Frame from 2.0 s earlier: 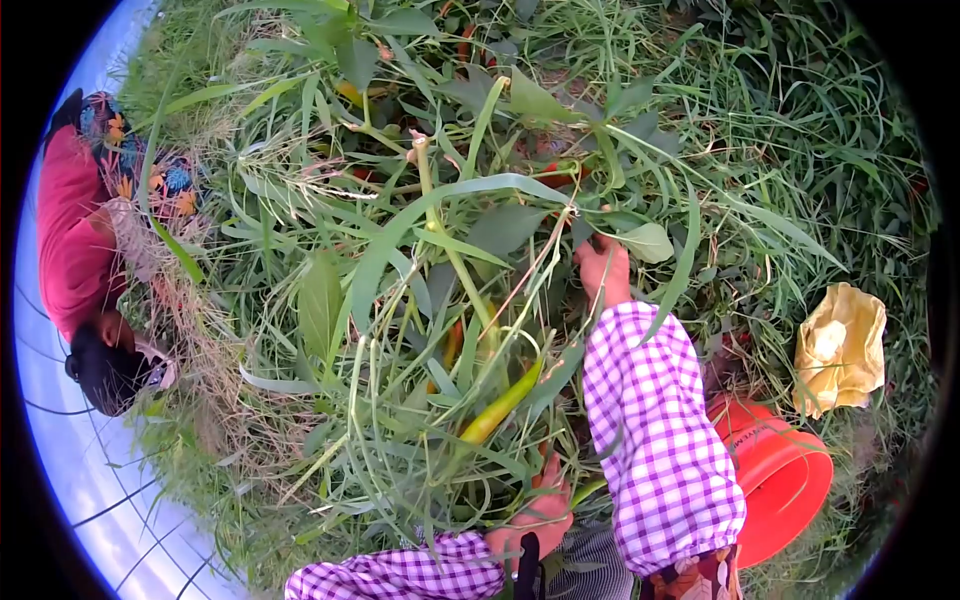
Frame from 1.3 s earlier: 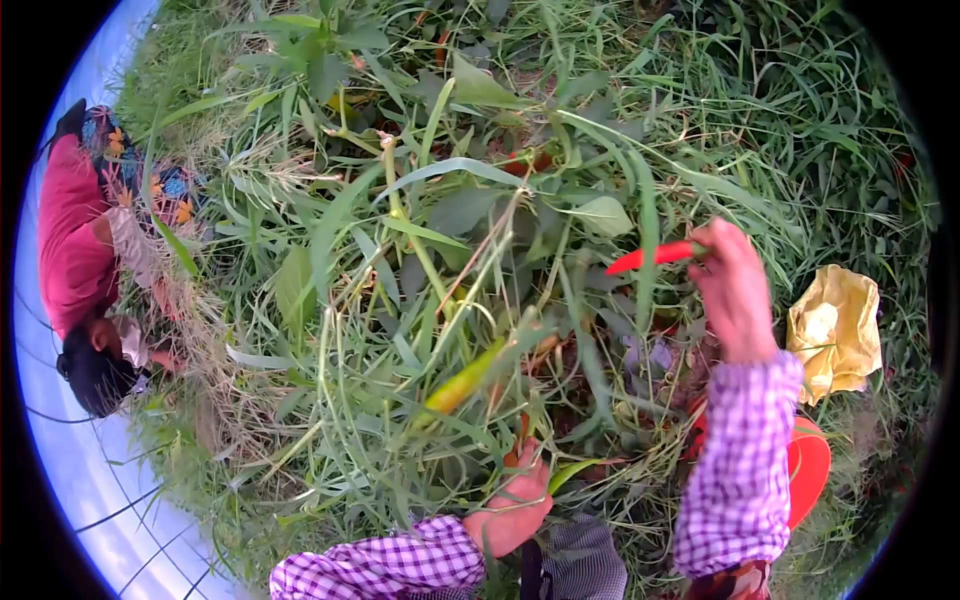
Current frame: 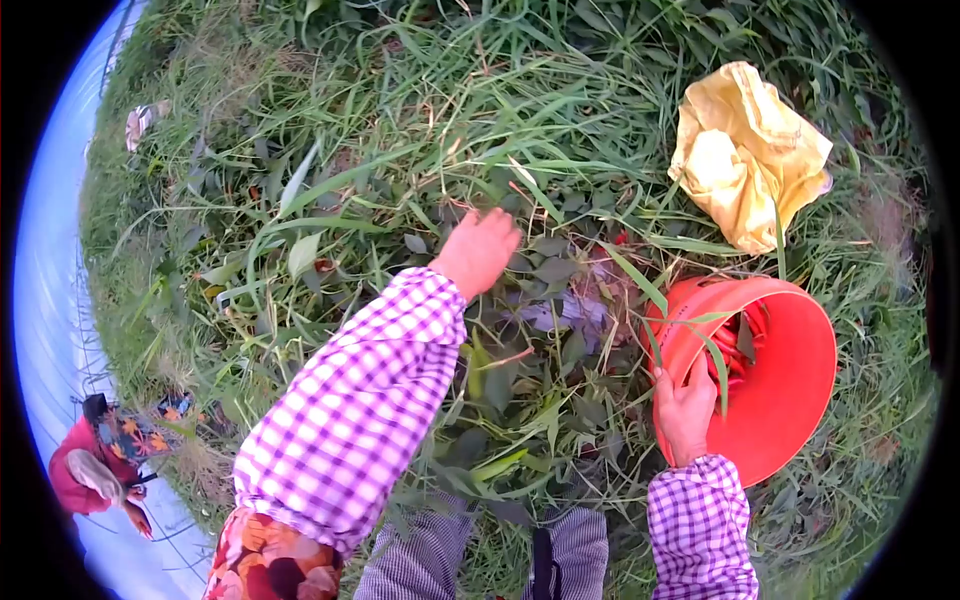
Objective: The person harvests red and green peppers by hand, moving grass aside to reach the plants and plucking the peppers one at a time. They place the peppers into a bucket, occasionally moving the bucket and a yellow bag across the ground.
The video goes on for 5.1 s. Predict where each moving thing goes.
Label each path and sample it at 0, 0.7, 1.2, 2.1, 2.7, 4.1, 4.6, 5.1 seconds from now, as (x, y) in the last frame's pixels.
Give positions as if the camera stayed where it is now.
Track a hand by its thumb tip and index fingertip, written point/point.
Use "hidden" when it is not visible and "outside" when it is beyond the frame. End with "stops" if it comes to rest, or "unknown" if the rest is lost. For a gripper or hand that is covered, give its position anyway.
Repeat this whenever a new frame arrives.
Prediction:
orange plastic bucket: (746, 378) (743, 366) (744, 374) (744, 376) (746, 378) (734, 360) (759, 350) (782, 341)
left hand: (490, 261)/(509, 224) (416, 195)/(429, 188) (473, 179)/(490, 167) (525, 279)/(517, 268) (498, 251)/(504, 257) (373, 470)/(383, 452) unknown
right hand: (659, 371)/(691, 339) (655, 360)/(679, 334) (656, 363)/(683, 332) (653, 365)/(687, 333) (655, 362)/(686, 330) (626, 507)/(632, 482) unknown

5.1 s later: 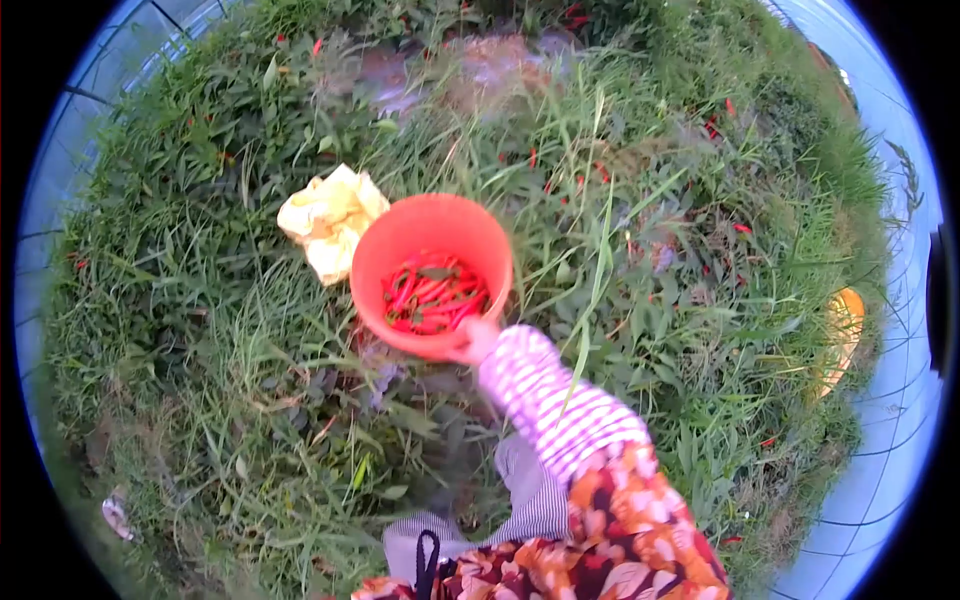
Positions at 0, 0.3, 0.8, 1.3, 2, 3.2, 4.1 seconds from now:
orange plastic bucket: (432, 277) (566, 273) (704, 418) (686, 411) (704, 383) (706, 223) (691, 247)
left hand: outside/(329, 596) (320, 593)/(322, 588) (268, 552)/(271, 545) (272, 558)/(274, 553) (287, 539)/(288, 532) (260, 406)/(268, 422) (405, 306)/(401, 305)
right hand: (464, 326)/(462, 326) (627, 368)/(614, 363) (704, 480)/(693, 476) (695, 459)/(682, 456) (700, 435)/(685, 432) (709, 241)/(703, 243) (683, 318)/(677, 322)

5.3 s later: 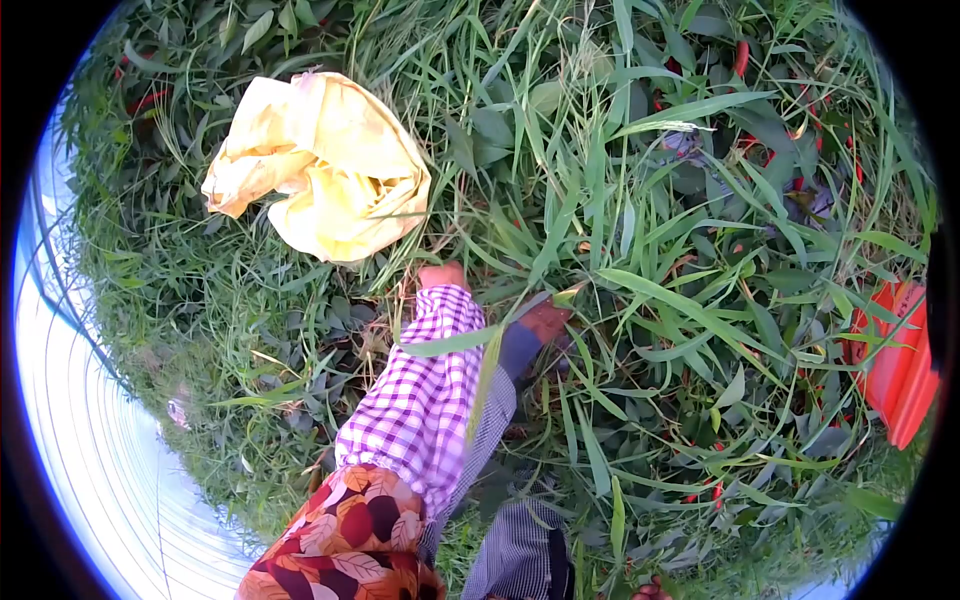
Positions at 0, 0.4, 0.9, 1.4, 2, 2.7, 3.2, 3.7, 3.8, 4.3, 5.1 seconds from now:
slender red chili pepper: hidden hidden hidden hidden hidden (368, 351) (519, 530) (546, 492) (550, 488) (542, 449) (525, 429)
left hand: (451, 274)/(445, 271) (444, 260)/(435, 268) (427, 277)/(413, 278) (428, 295)/(415, 285) (429, 301)/(416, 298) (328, 283)/(327, 271) (562, 432)/(561, 417) (539, 388)/(544, 376) (535, 377)/(537, 361) (509, 349)/(502, 331) (490, 337)/(489, 323)
right hand: (660, 591)/(652, 583) (646, 584)/(640, 574) (643, 584)/(637, 577) (633, 580)/(625, 575) (630, 580)/(622, 576) (594, 584)/(598, 567) (481, 471)/(498, 457) (532, 291)/(530, 274) (551, 303)/(551, 295) (518, 303)/(524, 293) (523, 198)/(527, 192)

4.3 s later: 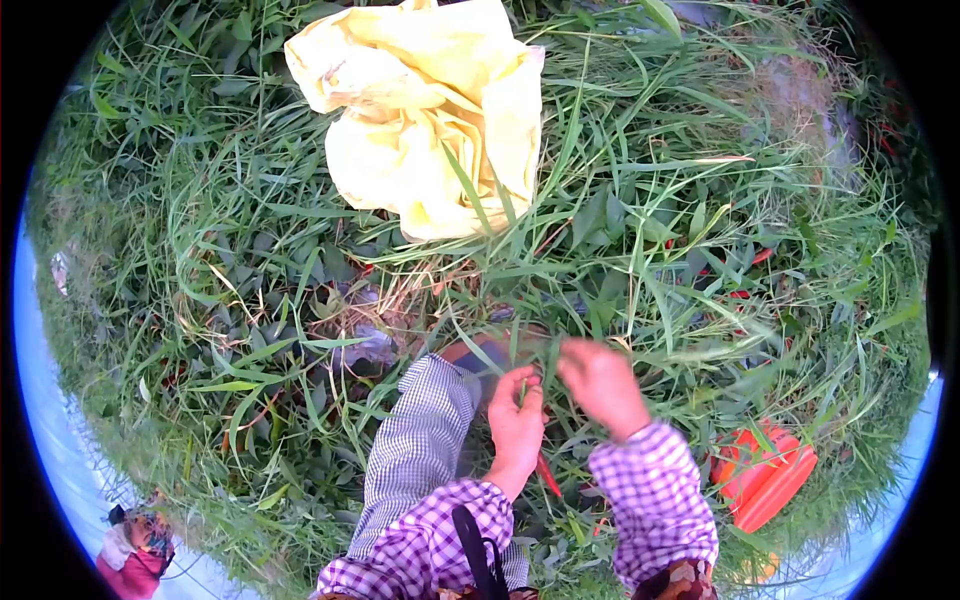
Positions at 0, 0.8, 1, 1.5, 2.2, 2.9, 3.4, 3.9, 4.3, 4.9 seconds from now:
slender red chili pepper: (547, 475) (548, 460) (549, 462) (540, 441) (562, 472) (533, 461) (558, 446) (558, 434) (557, 436) (576, 458)
long red chili pepper: hidden hidden (611, 255) (513, 373) (549, 381) (541, 352) (514, 347) (502, 334) (500, 337) (548, 359)
left hand: (538, 390)/(531, 371) (531, 377)/(530, 363) (532, 378)/(535, 369) (511, 356)/(529, 350) (586, 402)/(592, 387) (570, 384)/(563, 368) (550, 344)/(512, 322) (538, 335)/(504, 315) (536, 337)/(506, 317) (569, 345)/(580, 330)
right hand: (570, 361)/(569, 352) (578, 264)/(583, 261) (630, 229)/(636, 225) (573, 434)/(573, 412) (580, 367)/(592, 337) (592, 363)/(599, 338) (590, 341)/(597, 340) (585, 319)/(598, 321) (590, 299)/(589, 308) (618, 429)/(618, 408)

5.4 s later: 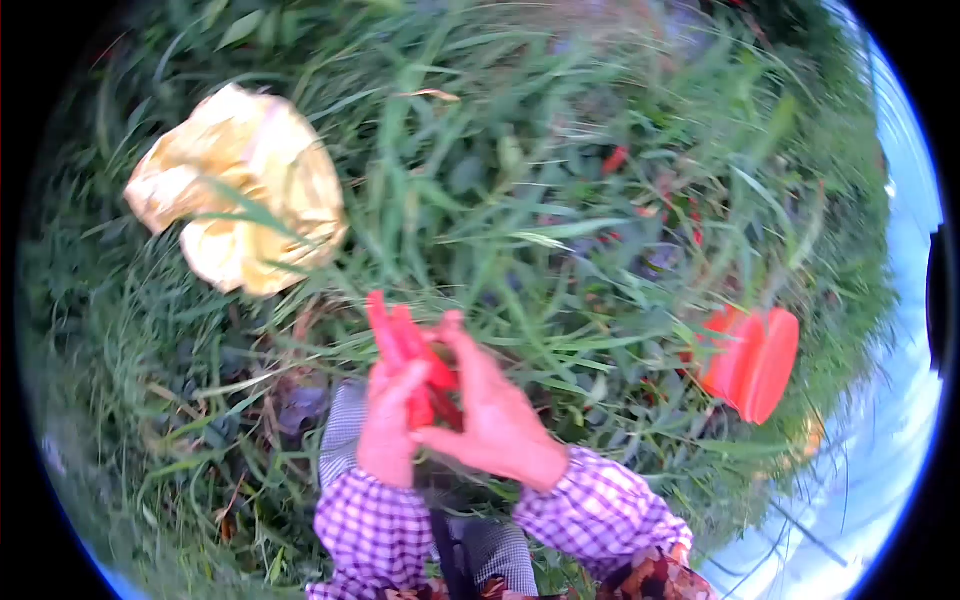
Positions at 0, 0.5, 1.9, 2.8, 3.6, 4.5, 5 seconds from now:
long red chili pepper: (390, 348) (699, 340) hidden hidden hidden hidden hidden
thick red chili pepper: (422, 351) (735, 369) hidden hidden hidden hidden hidden
left hand: (421, 363)/(424, 327) (511, 398)/(557, 330) (470, 293)/(427, 256) (491, 281)/(467, 235) (404, 270)/(403, 267) (416, 267)/(414, 263) (409, 268)/(415, 266)
right hand: (426, 434)/(460, 326) (669, 403)/(720, 355) (468, 293)/(476, 253) (461, 262)/(449, 223) (528, 191)/(527, 183) (512, 189)/(519, 187) (523, 181)/(526, 180)

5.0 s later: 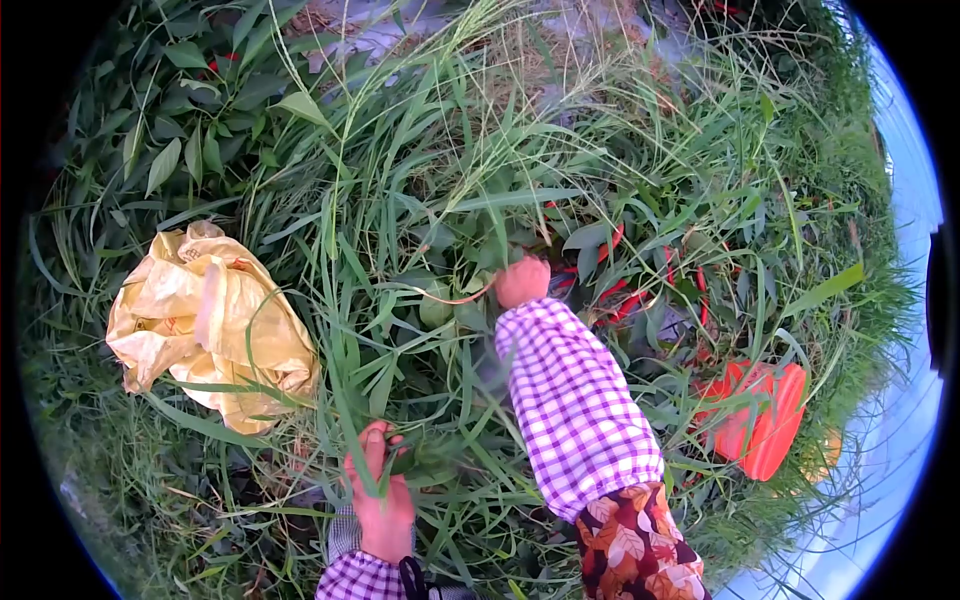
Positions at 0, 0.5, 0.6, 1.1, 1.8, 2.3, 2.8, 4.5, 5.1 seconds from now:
left hand: (372, 434)/(379, 427) (372, 431)/(380, 422) (371, 431)/(379, 422) (363, 441)/(369, 430) (368, 467)/(367, 442) outside/(585, 597) (529, 487)/(529, 484) unknown
right hand: (502, 274)/(506, 270) (522, 261)/(524, 249) (538, 244)/(540, 227) (675, 377)/(676, 365) (740, 552)/(747, 543) outside outside unknown

